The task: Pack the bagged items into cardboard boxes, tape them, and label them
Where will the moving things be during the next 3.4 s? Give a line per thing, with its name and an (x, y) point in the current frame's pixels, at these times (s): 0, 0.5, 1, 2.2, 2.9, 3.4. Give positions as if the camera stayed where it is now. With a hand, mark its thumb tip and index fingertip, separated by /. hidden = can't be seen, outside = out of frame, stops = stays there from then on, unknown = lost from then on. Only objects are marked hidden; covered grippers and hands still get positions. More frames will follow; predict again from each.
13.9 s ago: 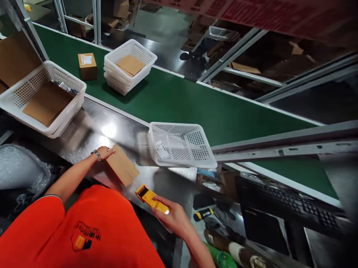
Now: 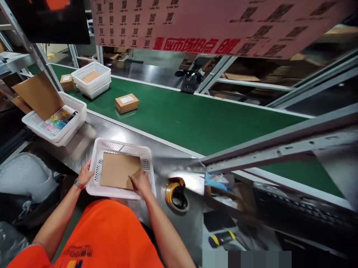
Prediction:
white plastic basket with bagged goods: (120, 169) (106, 157) (90, 145) stops
folding brown cardboard box: (120, 170) (127, 175) (135, 179) (131, 176) (131, 179) (132, 180)
bagged items with pink slip: hidden (112, 158) (96, 142) stops
left hand: (96, 171)/(96, 156) (86, 165)/(84, 154) (92, 160)/(83, 150) (126, 179)/(126, 163) (130, 174)/(125, 160) (125, 166)/(126, 162)

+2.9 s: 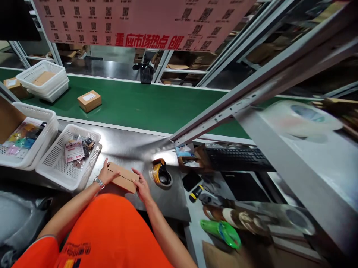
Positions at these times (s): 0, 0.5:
left hand: (120, 173)/(112, 160) (114, 167)/(113, 162)

